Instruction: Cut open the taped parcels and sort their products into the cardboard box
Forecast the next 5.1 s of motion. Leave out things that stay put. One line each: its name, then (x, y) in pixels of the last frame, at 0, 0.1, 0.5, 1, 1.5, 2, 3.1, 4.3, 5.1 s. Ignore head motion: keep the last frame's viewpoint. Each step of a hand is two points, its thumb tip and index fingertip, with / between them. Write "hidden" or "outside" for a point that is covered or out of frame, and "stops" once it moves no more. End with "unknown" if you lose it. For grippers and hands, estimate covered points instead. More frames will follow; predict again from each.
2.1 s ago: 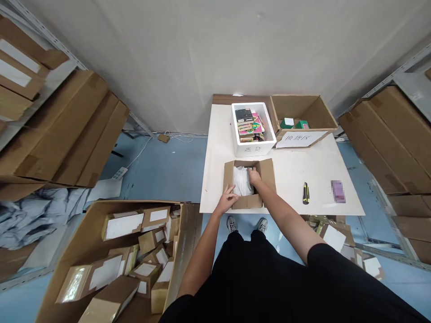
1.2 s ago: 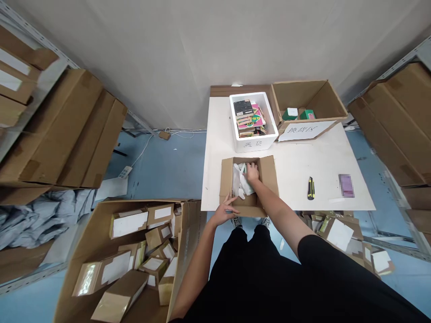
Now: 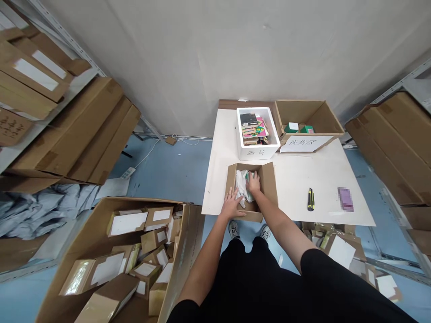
open cardboard shipping box: (250, 189) (250, 188) (250, 189) (249, 186) (230, 180) (236, 183) stops
crumpled white packing paper: (242, 186) (242, 185) (241, 186) (241, 186) (232, 180) (238, 180) stops
green and white product box: (249, 178) (249, 177) (246, 177) (256, 177) (281, 177) (283, 184) (283, 182) (294, 184) (325, 192)
pink tumbler: hidden hidden hidden hidden hidden hidden (283, 182) (341, 159) (348, 154)
left hand: (245, 216)/(244, 198) (246, 216)/(244, 198) (246, 216)/(244, 199) (246, 210)/(239, 208) (227, 201)/(222, 203) (275, 186)/(280, 178) (280, 179)/(281, 175) (295, 183)/(280, 161) (372, 152)/(335, 118)
right hand: (249, 182)/(250, 172) (248, 181)/(249, 172) (246, 183)/(247, 170) (254, 180)/(255, 169) (284, 179)/(287, 169) (288, 190)/(282, 184) (293, 182)/(287, 176) (347, 152)/(351, 146) (346, 175)/(347, 143)

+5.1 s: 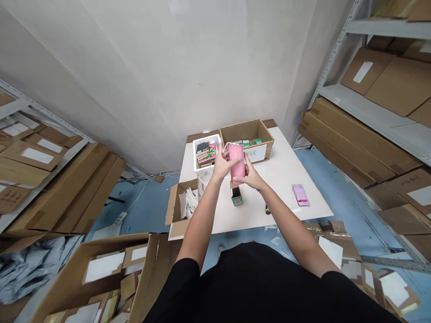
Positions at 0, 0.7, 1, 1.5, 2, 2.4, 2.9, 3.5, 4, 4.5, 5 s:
green and white product box: (236, 195) (236, 195) (236, 195) (237, 196) (236, 198) (235, 198) (234, 201) (235, 201) (235, 200) (238, 193) (243, 156)
pink tumbler: (236, 161) (236, 165) (236, 168) (235, 178) (232, 187) (234, 196) hidden hidden hidden hidden hidden
left hand: (241, 158)/(221, 140) (239, 157)/(223, 141) (238, 161)/(236, 143) (234, 175)/(236, 166) (231, 185)/(232, 177) (239, 199)/(239, 194) (234, 199)/(230, 192) (233, 204)/(233, 197) (232, 202)/(227, 192) (233, 194)/(230, 186) (237, 156)/(233, 148)
right hand: (234, 178)/(243, 153) (234, 181)/(247, 155) (233, 185)/(247, 159) (240, 195)/(240, 190) (240, 188)/(241, 198) (239, 189)/(239, 198) (236, 196)/(236, 193) (238, 201)/(238, 196) (239, 202)/(238, 192) (236, 190)/(238, 183) (241, 153)/(244, 146)

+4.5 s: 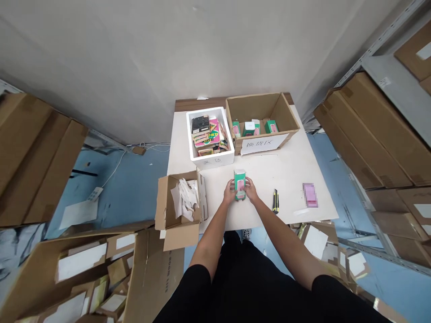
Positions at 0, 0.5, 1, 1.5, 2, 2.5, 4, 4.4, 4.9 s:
open cardboard shipping box: (182, 205) (182, 205) (182, 205) (182, 205) (182, 211) (200, 207) hidden hidden hidden
crumpled white packing paper: (186, 198) (186, 198) (186, 198) (186, 198) (186, 203) (196, 205) hidden hidden hidden
green and white product box: (240, 185) (252, 145) (262, 119) (262, 125) stops
left hand: (238, 191)/(234, 180) (252, 150)/(248, 137) (268, 113)/(261, 96) (255, 132)/(249, 115) (187, 215)/(184, 203) (195, 235)/(197, 232) (345, 278)/(357, 268) (194, 277)/(191, 261) outside
right hand: (243, 187)/(244, 178) (259, 147)/(262, 136) (285, 110)/(289, 97) (260, 135)/(261, 119) (187, 212)/(182, 198) (213, 228)/(211, 229) (362, 283)/(374, 268) (207, 264)/(200, 249) outside

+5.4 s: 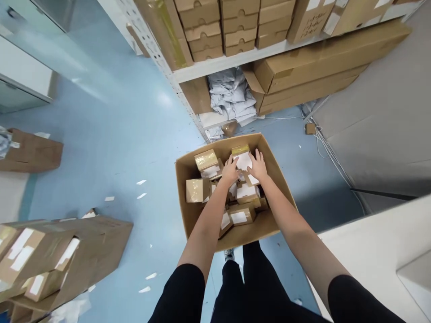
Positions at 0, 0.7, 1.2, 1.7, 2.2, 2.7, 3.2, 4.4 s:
small taped parcel with white label: (242, 159) (243, 156) (257, 166) (398, 288) outside outside outside outside
left hand: (239, 173)/(237, 158) (241, 161)/(241, 149) (251, 175)/(259, 157) (368, 287)/(424, 296) outside outside outside outside
right hand: (248, 168)/(249, 154) (246, 161)/(241, 150) (260, 177)/(259, 160) (377, 296)/(418, 294) outside outside outside outside

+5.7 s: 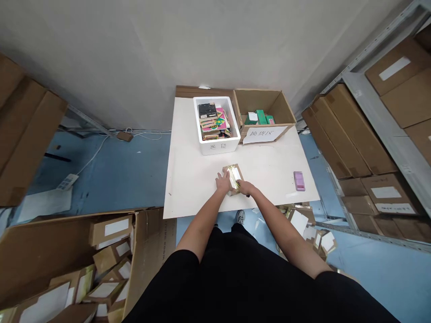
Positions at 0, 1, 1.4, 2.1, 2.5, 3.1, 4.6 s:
small taped parcel with white label: (234, 178) (230, 176) (228, 176) (229, 176) (233, 175) (224, 176) (223, 181)
black and yellow utility knife: (240, 185) (245, 168) (248, 175) (247, 181) (246, 183) (242, 170) (240, 185)
left hand: (238, 190)/(230, 172) (231, 187)/(225, 179) (232, 184)/(231, 174) (233, 184)/(232, 174) (229, 176)/(229, 168) (221, 185)/(227, 176) (228, 189)/(226, 180)
right hand: (236, 191)/(236, 183) (241, 172)/(246, 164) (250, 177)/(249, 170) (251, 186)/(247, 178) (241, 184)/(251, 177) (233, 175)/(244, 167) (241, 191)/(239, 182)

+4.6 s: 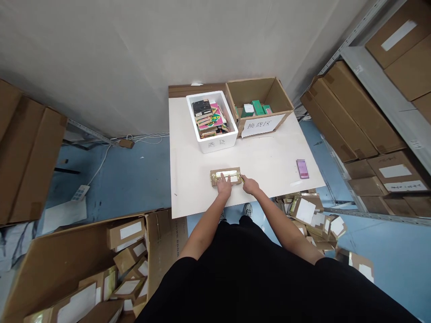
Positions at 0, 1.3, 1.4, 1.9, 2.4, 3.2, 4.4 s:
black and yellow utility knife: (243, 179) (241, 174) (240, 175) (239, 173) (219, 169) (222, 174) (249, 161)
left hand: (231, 184)/(229, 176) (218, 180)/(214, 173) (218, 181)/(210, 175) (220, 181)/(210, 175) (220, 186)/(215, 170) (221, 185)/(215, 169) (236, 184)/(231, 176)
right hand: (244, 185)/(242, 176) (240, 168)/(238, 172) (238, 169)/(236, 174) (238, 170)/(237, 172) (219, 172)/(220, 169) (217, 181)/(221, 172) (246, 167)/(249, 158)

